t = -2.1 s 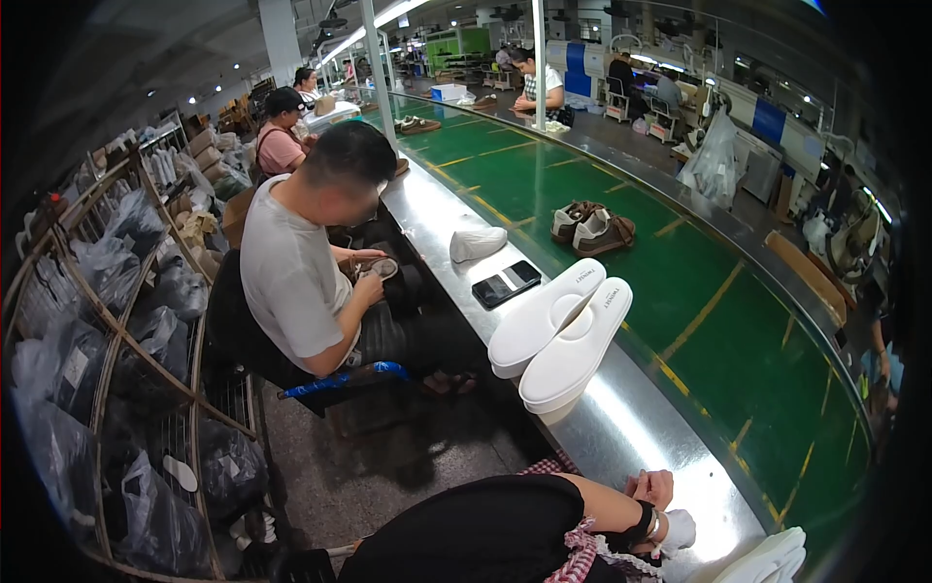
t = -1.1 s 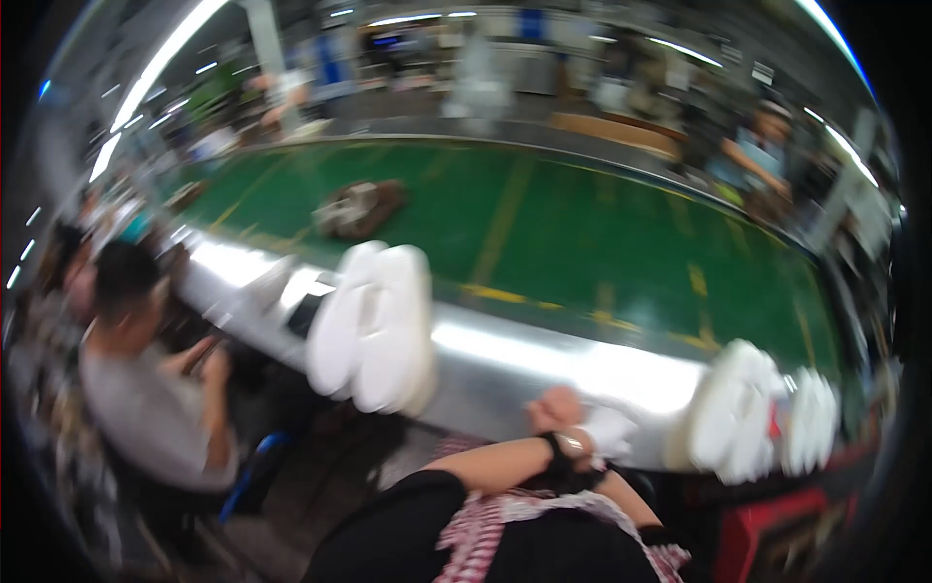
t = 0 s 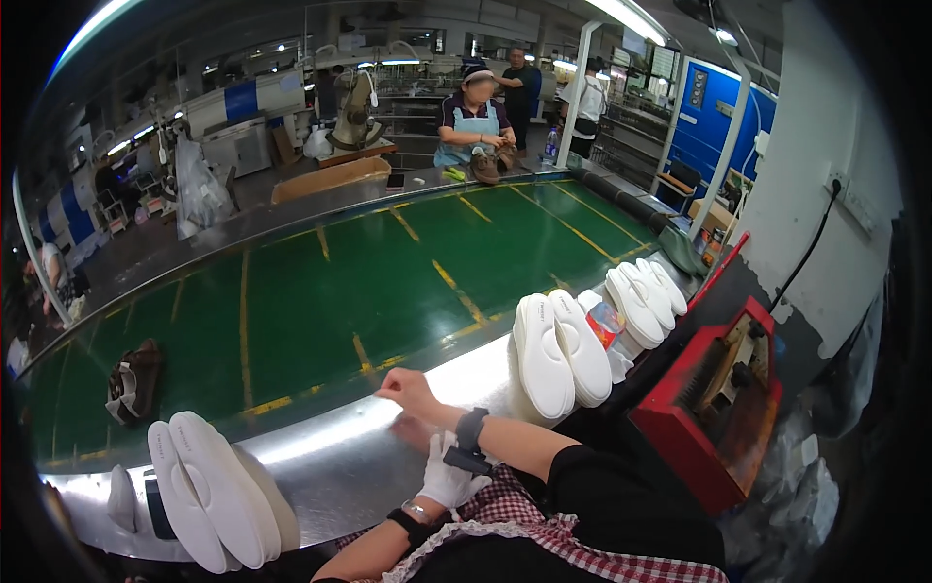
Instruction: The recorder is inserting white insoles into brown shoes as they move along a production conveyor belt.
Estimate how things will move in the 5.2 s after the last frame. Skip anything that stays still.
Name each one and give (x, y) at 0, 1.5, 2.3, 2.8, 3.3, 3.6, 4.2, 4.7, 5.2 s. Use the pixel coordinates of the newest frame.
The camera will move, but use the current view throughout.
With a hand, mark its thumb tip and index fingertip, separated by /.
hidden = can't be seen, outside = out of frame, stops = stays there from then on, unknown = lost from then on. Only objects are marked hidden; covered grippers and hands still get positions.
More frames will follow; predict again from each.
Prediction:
left hand: (484, 479)/(474, 449) (488, 463)/(490, 440) (487, 460)/(489, 438) (491, 456)/(486, 440) (494, 460)/(491, 442) (498, 460)/(496, 438) (500, 460)/(499, 438) (499, 476)/(503, 445) (499, 479)/(500, 448)
right hand: (376, 393)/(387, 390) (376, 430)/(386, 430) (377, 427)/(386, 425) (379, 422)/(391, 420) (387, 417)/(395, 420) (386, 425)/(392, 424) stops

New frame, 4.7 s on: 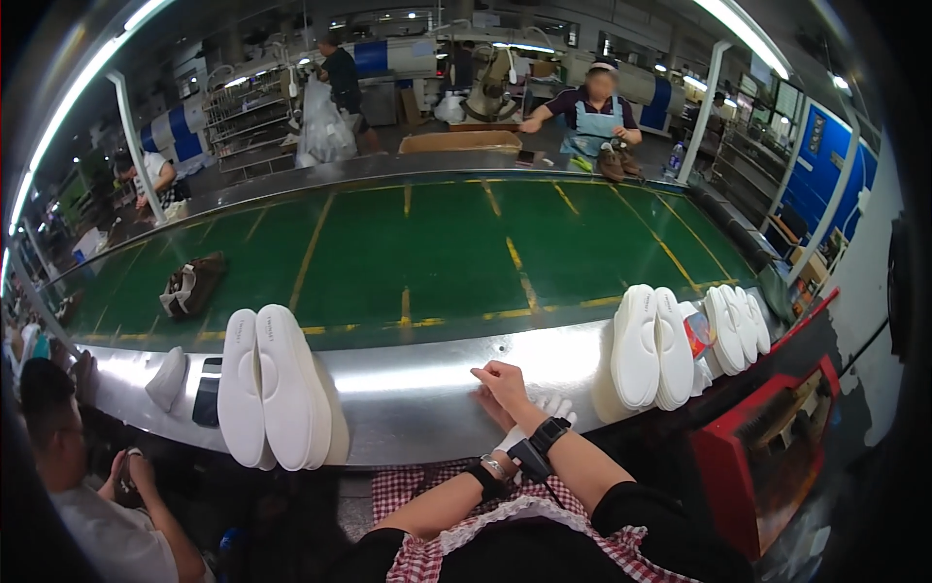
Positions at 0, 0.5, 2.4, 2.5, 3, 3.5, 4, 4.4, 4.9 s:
left hand: (558, 454)/(574, 423) (558, 456)/(570, 425) (559, 448)/(556, 429) (560, 448)/(557, 429) (553, 455)/(565, 423) (555, 454)/(566, 422) (550, 453)/(557, 427) (554, 440)/(566, 419) (554, 443)/(565, 419)
right hand: (473, 373)/(481, 381) (474, 374)/(481, 377) (508, 327)/(516, 344) (513, 320)/(519, 337) (549, 286)/(551, 276) (561, 287)/(551, 282) (513, 361)/(497, 352) (477, 398)/(466, 402) (485, 418)/(476, 420)

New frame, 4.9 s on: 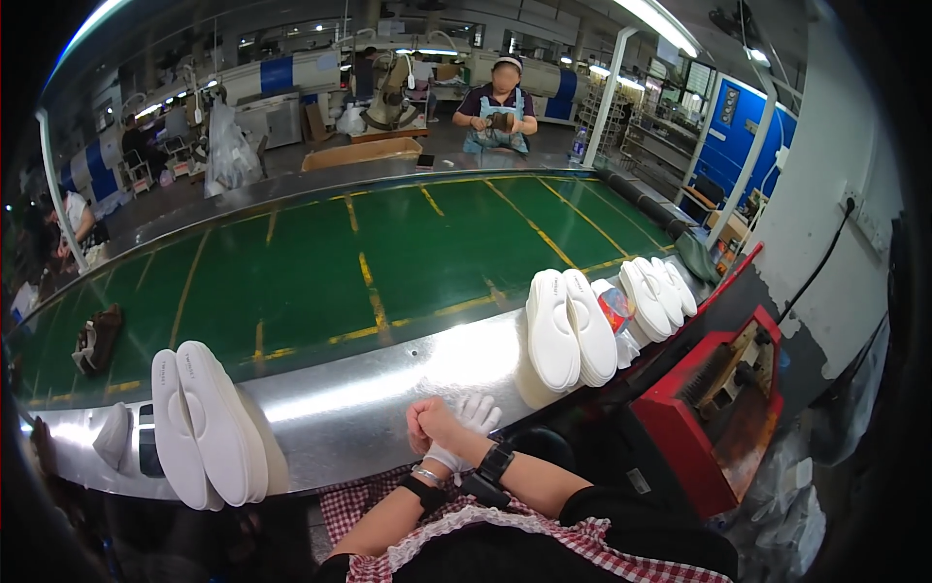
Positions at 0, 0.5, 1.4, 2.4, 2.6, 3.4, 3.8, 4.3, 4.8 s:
pair of white insoles: (569, 328) (569, 328) (575, 325) (592, 349) (647, 358) (706, 430) (681, 392) (670, 327) (464, 365)
left hand: (489, 436)/(495, 411) (487, 438)/(494, 412) (547, 353)/(527, 351) (574, 388)/(554, 376) (613, 407)/(598, 386) (460, 430)/(457, 405) (464, 429)/(461, 406) (537, 397)/(538, 370) (438, 384)/(443, 375)
right hand: (415, 423)/(407, 427) (413, 422)/(408, 428) (594, 347)/(609, 332) (598, 400)/(594, 385) (610, 424)/(597, 422) (690, 440)/(679, 442) (668, 402)/(658, 403) (632, 368)/(616, 367) (453, 410)/(444, 422)

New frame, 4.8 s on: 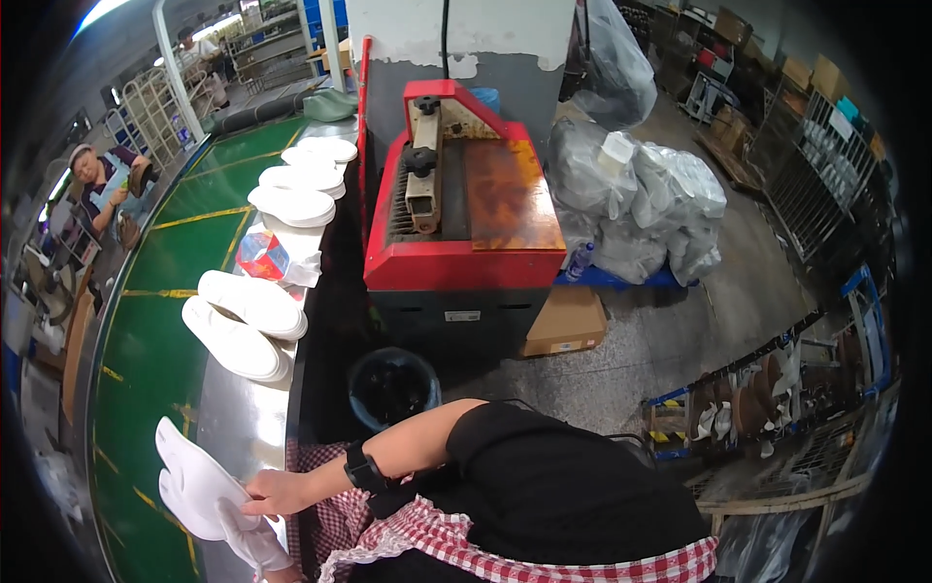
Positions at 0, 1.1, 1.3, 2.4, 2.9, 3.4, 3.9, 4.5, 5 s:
pair of white insoles: (201, 485) (179, 460) (195, 447) (240, 575) (238, 571) (235, 567) (211, 582) outside outside
brown lace-up shoe: hidden hidden hidden (149, 353) (167, 355) (159, 368) (217, 492) (231, 508) (231, 508)
brown lace-up shoe: hidden hidden hidden (164, 294) (165, 302) (162, 318) (195, 442) (208, 456) (217, 449)
left hand: (217, 507)/(219, 487) (267, 548)/(236, 547) (255, 514)/(234, 524) (274, 579)/(261, 581) unknown
right hand: (244, 507)/(258, 513) (267, 521)/(260, 520) (268, 536)/(260, 534) (162, 348)/(158, 339) (171, 312)/(179, 292) (159, 347)/(162, 344) (215, 458)/(214, 444) (151, 417)/(138, 412) (211, 441)/(197, 440)

